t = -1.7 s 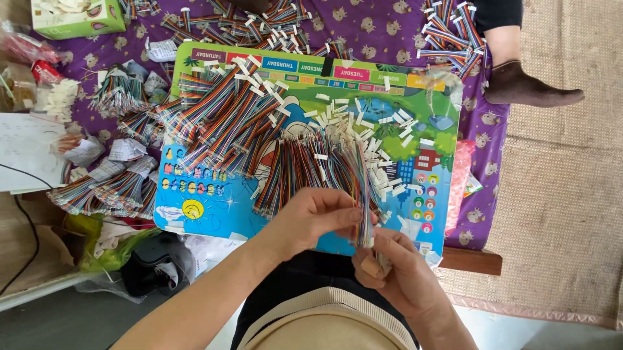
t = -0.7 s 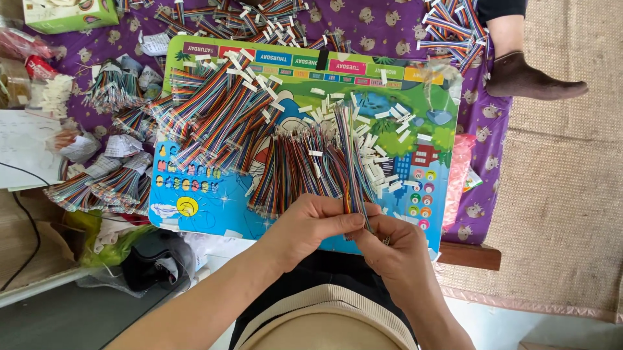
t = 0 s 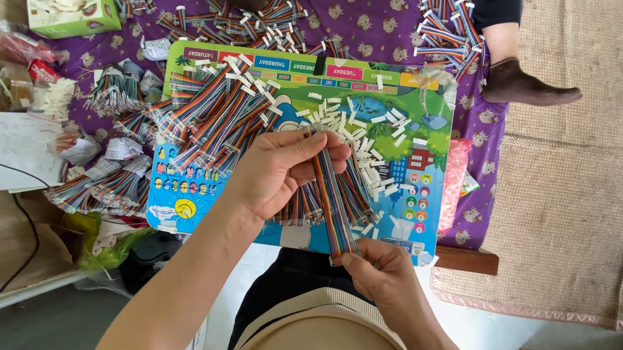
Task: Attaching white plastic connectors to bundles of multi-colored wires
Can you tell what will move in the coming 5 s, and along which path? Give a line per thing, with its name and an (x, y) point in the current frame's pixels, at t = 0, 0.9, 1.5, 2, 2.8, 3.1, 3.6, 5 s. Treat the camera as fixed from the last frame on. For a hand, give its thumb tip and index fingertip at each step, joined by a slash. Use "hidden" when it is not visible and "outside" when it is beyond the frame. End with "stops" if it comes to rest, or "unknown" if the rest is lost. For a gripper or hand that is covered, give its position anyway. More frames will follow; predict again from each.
multi-colored ribbon wire bundle: (330, 197) (310, 250) (296, 246) (292, 236) (294, 258) (289, 252) (289, 253) (292, 256)
white plastic connector: hidden hidden hidden (365, 227) (356, 243) (356, 241) (355, 250) (345, 254)
left hand: (323, 140)/(336, 142) (360, 218)/(365, 224) (347, 217)/(356, 228) (341, 210)/(345, 222) (347, 252)/(348, 263) (339, 250)/(334, 262) (343, 257)/(335, 270) (332, 257)/(317, 275)
right hand: (344, 255)/(333, 265) (365, 197)/(345, 199) (358, 204)/(344, 205) (367, 214)/(356, 202) (353, 237)/(343, 252) (362, 240)/(353, 234) (361, 252)/(351, 239) (345, 258)/(344, 253)

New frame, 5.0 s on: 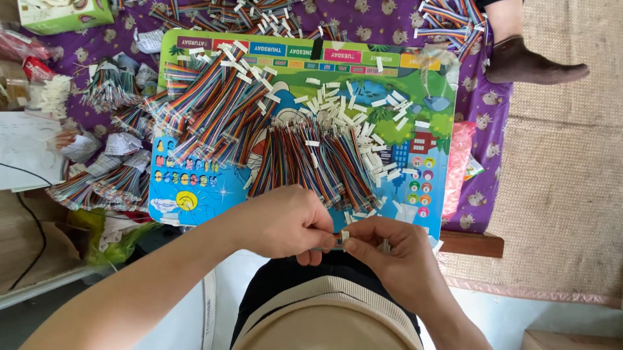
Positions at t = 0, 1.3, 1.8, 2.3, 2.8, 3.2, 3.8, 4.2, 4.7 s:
multi-colored ribbon wire bundle: hidden hidden (352, 173) (350, 184) (356, 181) (339, 211) (327, 264) (321, 261) (326, 264)
left hand: (332, 242)/(318, 260) (287, 143)/(288, 123) (313, 200)/(319, 205) (351, 214)/(348, 227) (373, 218)/(378, 221) (348, 174)/(357, 176) (362, 239)/(360, 243) (356, 238)/(350, 237) (357, 234)/(359, 235)
right hand: (346, 243)/(345, 238) (361, 198)/(376, 199) (365, 207)/(363, 209) (371, 224)/(359, 257) (361, 235)/(356, 255) (350, 263)/(365, 283) (358, 201)/(352, 220) (361, 198)/(349, 221) (358, 201)/(350, 208)

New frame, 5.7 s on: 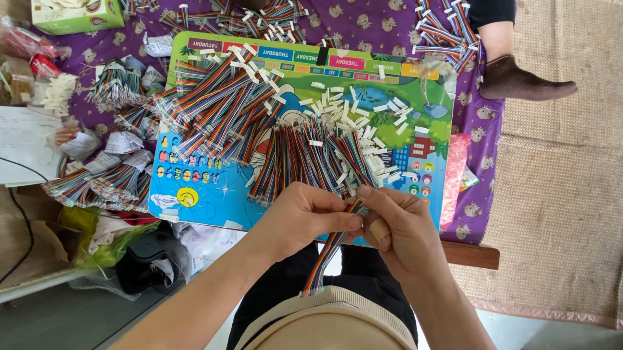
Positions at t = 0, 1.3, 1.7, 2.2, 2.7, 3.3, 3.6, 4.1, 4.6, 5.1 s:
multi-colored ribbon wire bundle: (329, 249) (324, 247) (320, 246) (317, 251) (321, 253) (319, 247) (316, 241) (306, 234) (305, 245) (304, 254)
white plastic connector: hidden hidden hidden hidden hidden hidden hidden (372, 226) (356, 221) (359, 241)
left hand: (358, 223)/(357, 226) (355, 221)/(353, 225) (352, 218)/(347, 226) (353, 221)/(352, 227) (352, 224)/(350, 226) (354, 213)/(362, 220) (351, 208)/(355, 219) (343, 198)/(345, 207) (348, 231)/(352, 237) (352, 247)/(357, 254)
right hand: (364, 190)/(358, 211) (370, 187)/(381, 237) (352, 197)/(345, 210) (357, 196)/(341, 212) (361, 192)/(358, 218) (358, 192)/(342, 199) (375, 187)/(339, 201) (372, 192)/(352, 176) (365, 214)/(357, 207) (355, 241)/(342, 219)

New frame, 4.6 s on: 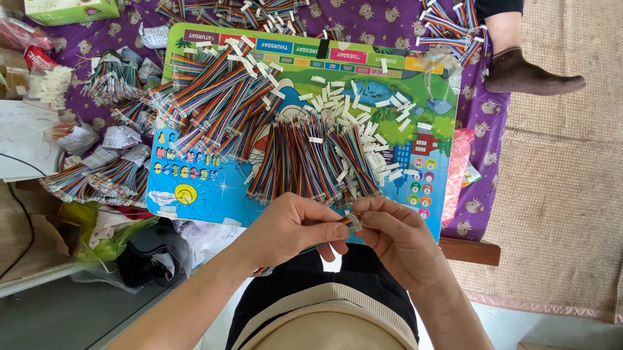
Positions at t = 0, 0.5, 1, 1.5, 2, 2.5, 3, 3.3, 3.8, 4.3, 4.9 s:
multi-colored ribbon wire bundle: (304, 247) (303, 256) (295, 246) (292, 246) (290, 246) (289, 249) (288, 244) (288, 249) (292, 242) (298, 238) (272, 201)
white plastic connector: (356, 222) (360, 242) (356, 236) (353, 236) (353, 241) (354, 233) (351, 229) (349, 239) (351, 236) (351, 230) (324, 187)
left hand: (347, 233)/(352, 239) (352, 251)/(357, 257) (344, 244)/(339, 255) (342, 246)/(334, 256) (341, 249)/(334, 257) (344, 245)/(331, 255) (345, 237)/(335, 250) (340, 241)/(338, 255) (338, 241)/(325, 262) (344, 239)/(329, 257) (308, 199)/(308, 209)
right hand: (366, 215)/(358, 207) (355, 242)/(342, 219) (362, 238)/(354, 224) (360, 237)/(352, 222) (360, 246)/(353, 230) (358, 237)/(355, 224) (351, 231)/(349, 222) (351, 243)/(350, 236) (352, 240)/(351, 229) (351, 234)/(351, 224) (355, 214)/(351, 211)

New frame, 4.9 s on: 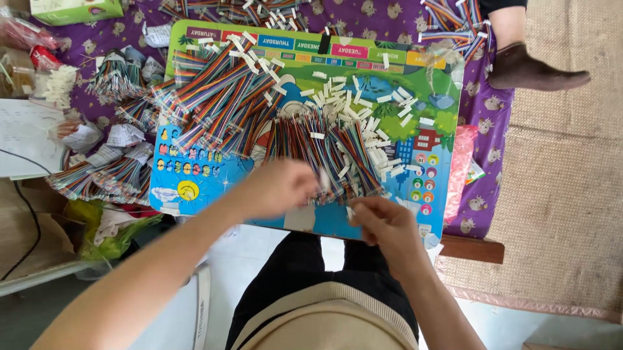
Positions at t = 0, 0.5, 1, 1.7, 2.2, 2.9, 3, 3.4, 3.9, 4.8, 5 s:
multi-colored ribbon wire bundle: hidden (360, 162) (368, 160) (358, 154) (331, 202) (329, 242) (327, 241) (324, 240) (327, 241) (322, 248) (321, 244)
left hand: (308, 192)/(308, 203) (319, 166)/(320, 170) (350, 188)/(359, 190) (368, 202)/(374, 210) (355, 169)/(364, 175) (373, 222)/(373, 238) (368, 224)/(369, 236) (366, 221)/(369, 232) (366, 225)/(368, 236) (359, 222)/(362, 235) (363, 212)/(365, 223)
right hand: (355, 207)/(352, 204) (384, 187)/(387, 190) (393, 184)/(398, 197) (361, 213)/(370, 237) (369, 212)/(355, 224) (386, 184)/(384, 206) (386, 184)/(382, 211) (383, 185)/(382, 226) (376, 182)/(374, 222) (377, 187)/(378, 239) (369, 185)/(355, 194)

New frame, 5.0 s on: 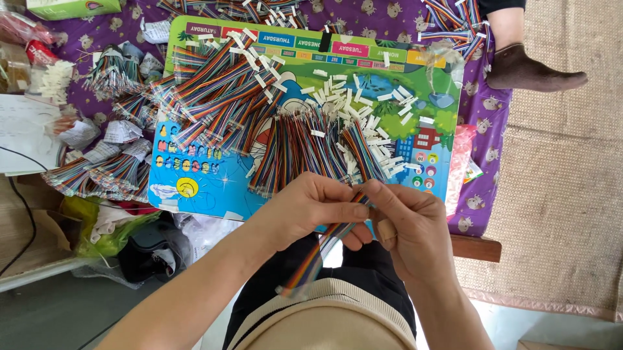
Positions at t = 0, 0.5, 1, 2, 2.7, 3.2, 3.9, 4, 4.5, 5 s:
multi-colored ribbon wire bundle: (324, 243) (317, 236) (315, 235) (313, 246) (296, 244) (294, 244) (292, 248) stops
white plastic connector: hidden hidden (388, 217) (369, 229) (365, 241) (365, 241) (361, 246) (359, 242) (358, 242) (351, 241)
left hand: (366, 212)/(367, 223) (365, 207)/(367, 218) (360, 202)/(366, 212) (357, 236)/(360, 244) (351, 246)/(343, 259) (351, 249)/(340, 260) (350, 254)/(341, 263) (349, 252)/(335, 263) (348, 249)/(335, 263) (342, 245)/(327, 269)
right hand: (372, 185)/(358, 195) (384, 183)/(388, 229) (388, 181)/(363, 182) (367, 228)/(356, 217) (370, 246)/(356, 231) (371, 242)/(359, 228) (368, 249)/(353, 234) (367, 244)/(356, 233) (361, 244)/(356, 239) (351, 244)/(351, 240)

